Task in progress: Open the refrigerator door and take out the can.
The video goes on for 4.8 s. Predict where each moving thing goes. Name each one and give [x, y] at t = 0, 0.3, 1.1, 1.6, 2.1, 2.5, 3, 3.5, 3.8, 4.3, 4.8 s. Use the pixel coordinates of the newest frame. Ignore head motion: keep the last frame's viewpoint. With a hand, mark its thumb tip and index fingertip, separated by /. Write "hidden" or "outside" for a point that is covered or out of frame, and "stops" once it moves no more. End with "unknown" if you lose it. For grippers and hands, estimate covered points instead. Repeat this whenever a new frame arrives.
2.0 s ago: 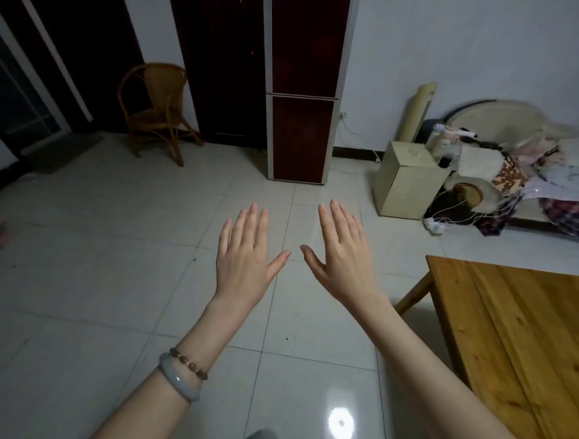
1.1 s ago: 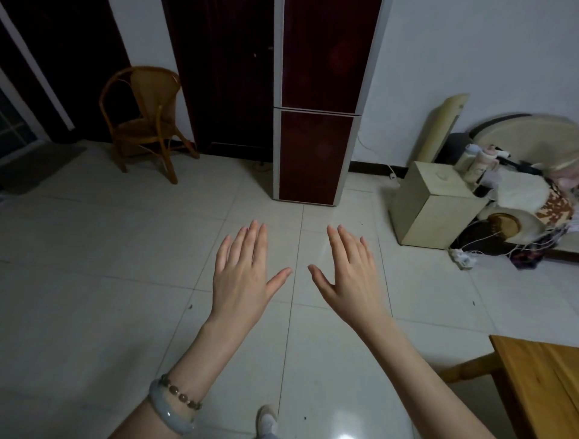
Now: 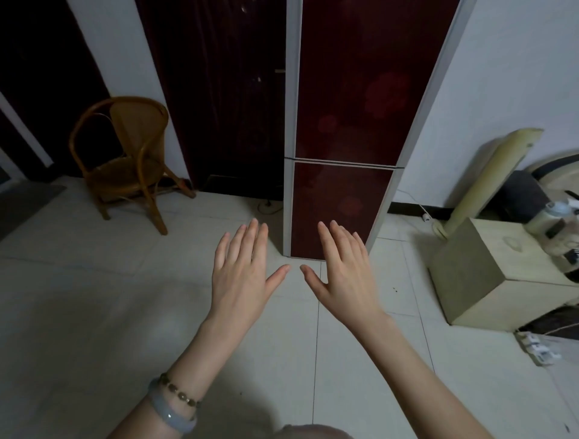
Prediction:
dark red upper refrigerator door: [366, 63] [366, 63] [366, 63] [366, 63] [370, 25] [369, 28] [369, 33] [402, 34] [421, 49] [480, 49] [516, 41]
left hand: [286, 263]/[257, 231] [286, 207]/[263, 188] [276, 111]/[266, 103] [294, 66]/[282, 49] [291, 59]/[289, 53] [286, 67]/[287, 57] [294, 83]/[298, 79] [334, 102]/[341, 99] [378, 116]/[386, 115] [430, 114]/[427, 85] [490, 119]/[505, 93]
right hand: [306, 263]/[324, 225] [300, 206]/[315, 180] [288, 115]/[300, 105] [307, 79]/[309, 57] [302, 84]/[308, 59] [298, 86]/[308, 62] [303, 93]/[319, 67] [334, 116]/[365, 83] [382, 132]/[415, 99] [477, 152]/[518, 120] [524, 166]/[564, 132]

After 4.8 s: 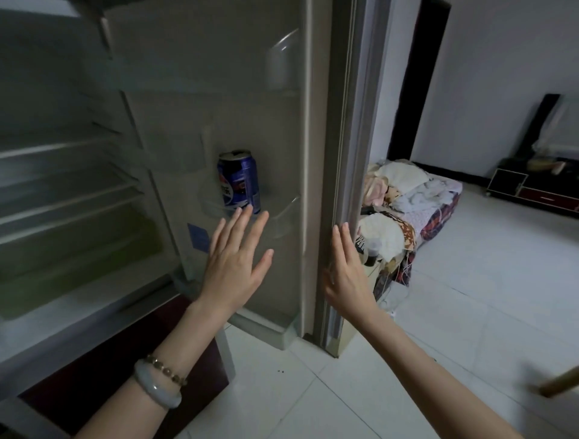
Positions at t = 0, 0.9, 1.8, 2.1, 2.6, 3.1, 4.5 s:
dark red upper refrigerator door: [231, 145] [251, 129] [253, 136] [253, 136] [253, 136] [253, 136] [256, 143]
blue Pepsi can: [239, 183] [239, 183] [239, 183] [297, 141] [304, 115] [320, 157] [370, 214]
left hand: [270, 249]/[263, 212] [309, 193]/[305, 171] [294, 156]/[287, 141] [300, 149]/[274, 140] [308, 136]/[285, 125] [324, 176]/[300, 162] [396, 214]/[361, 204]
right hand: [330, 269]/[337, 225] [342, 220]/[348, 190] [358, 165]/[352, 146] [308, 153]/[302, 136] [314, 138]/[296, 126] [324, 180]/[313, 158] [354, 190]/[353, 163]

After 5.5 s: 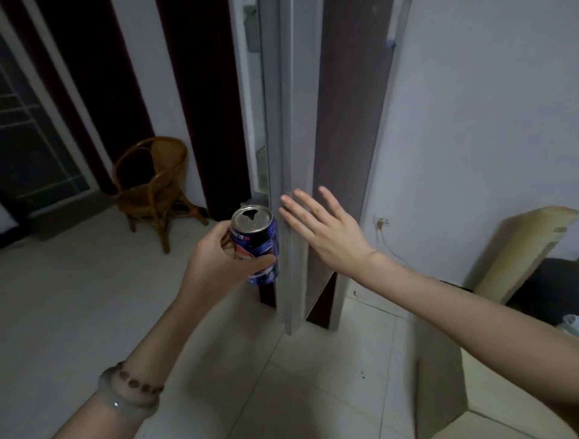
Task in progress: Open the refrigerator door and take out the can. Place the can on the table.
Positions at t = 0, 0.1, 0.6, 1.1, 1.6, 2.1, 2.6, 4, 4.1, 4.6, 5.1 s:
dark red upper refrigerator door: [335, 127] [327, 129] [288, 113] [251, 103] [246, 99] [245, 89] [240, 85] [191, 102] [191, 102] hidden hidden
blue Pepsi can: [256, 244] [235, 243] [170, 209] [150, 166] [171, 143] [192, 129] [204, 118] [172, 153] [163, 157] [93, 198] [7, 289]
left hand: [272, 262]/[253, 223] [253, 259]/[231, 221] [183, 220]/[168, 196] [153, 174]/[156, 159] [175, 153]/[173, 137] [192, 136]/[197, 126] [200, 124]/[210, 115] [162, 154]/[176, 154] [153, 158]/[165, 157] [85, 196]/[90, 202] [7, 282]/outside
right hand: [318, 224]/[288, 203] [294, 220]/[268, 196] [222, 195]/[212, 169] [201, 164]/[194, 142] [205, 145]/[205, 128] [216, 131]/[218, 120] [233, 131]/[233, 119] [165, 179]/[176, 176] [157, 185]/[167, 184] [86, 233]/[105, 236] [3, 314]/[22, 307]

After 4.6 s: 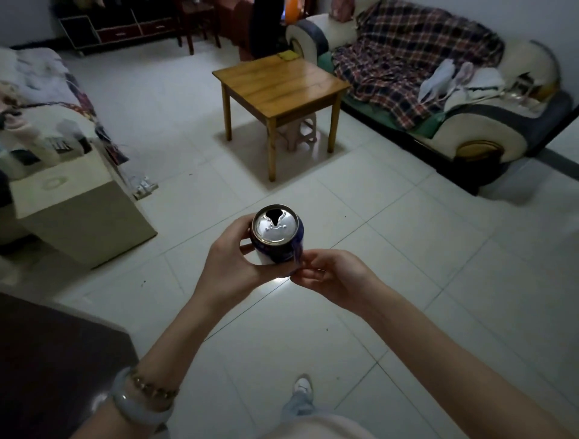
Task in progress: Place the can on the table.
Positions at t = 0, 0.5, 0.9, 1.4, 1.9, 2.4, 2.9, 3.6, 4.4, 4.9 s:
blue Pepsi can: [278, 238] [344, 161] [355, 89] [351, 46] [345, 12] [311, 3] [290, 2] [280, 60] [278, 71] [278, 69]
left hand: [297, 267]/[278, 217] [356, 181]/[342, 149] [365, 103]/[356, 78] [361, 57]/[351, 38] [356, 17]/[342, 7] [321, 10]/outside [297, 9]/outside [287, 63]/[277, 57] [285, 73]/[274, 70] [283, 50]/[271, 43]
right hand: [312, 273]/[286, 266] [360, 193]/[344, 185] [368, 123]/[356, 116] [362, 69]/[352, 67] [352, 36]/[342, 39] [320, 21]/[312, 21] [298, 18]/[291, 16] [287, 73]/[282, 74] [286, 78]/[282, 80] [291, 42]/[283, 40]

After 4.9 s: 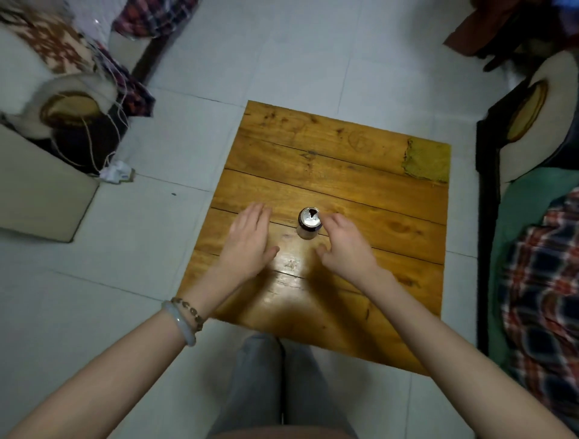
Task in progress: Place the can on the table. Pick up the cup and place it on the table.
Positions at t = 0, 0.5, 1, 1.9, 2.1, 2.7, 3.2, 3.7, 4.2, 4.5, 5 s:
left hand: [279, 245]/[269, 204] [137, 285]/[73, 242] outside outside outside outside outside outside outside outside outside
right hand: [322, 245]/[319, 212] [163, 260]/[135, 206] outside outside outside outside outside outside outside outside outside

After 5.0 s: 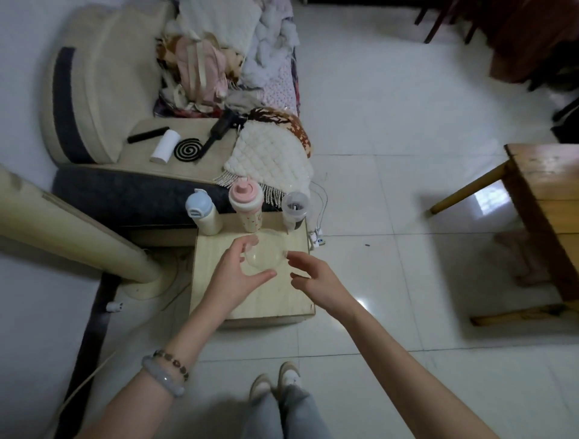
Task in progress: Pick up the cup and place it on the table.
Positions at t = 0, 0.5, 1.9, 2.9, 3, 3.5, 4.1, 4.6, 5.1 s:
clear plastic cup: [264, 253] [332, 275] outside outside outside outside outside outside outside
left hand: [276, 271]/[257, 238] [339, 308]/[336, 256] outside outside outside outside outside outside outside
right hand: [296, 282]/[281, 254] [360, 323]/[349, 285] outside outside outside outside outside outside outside

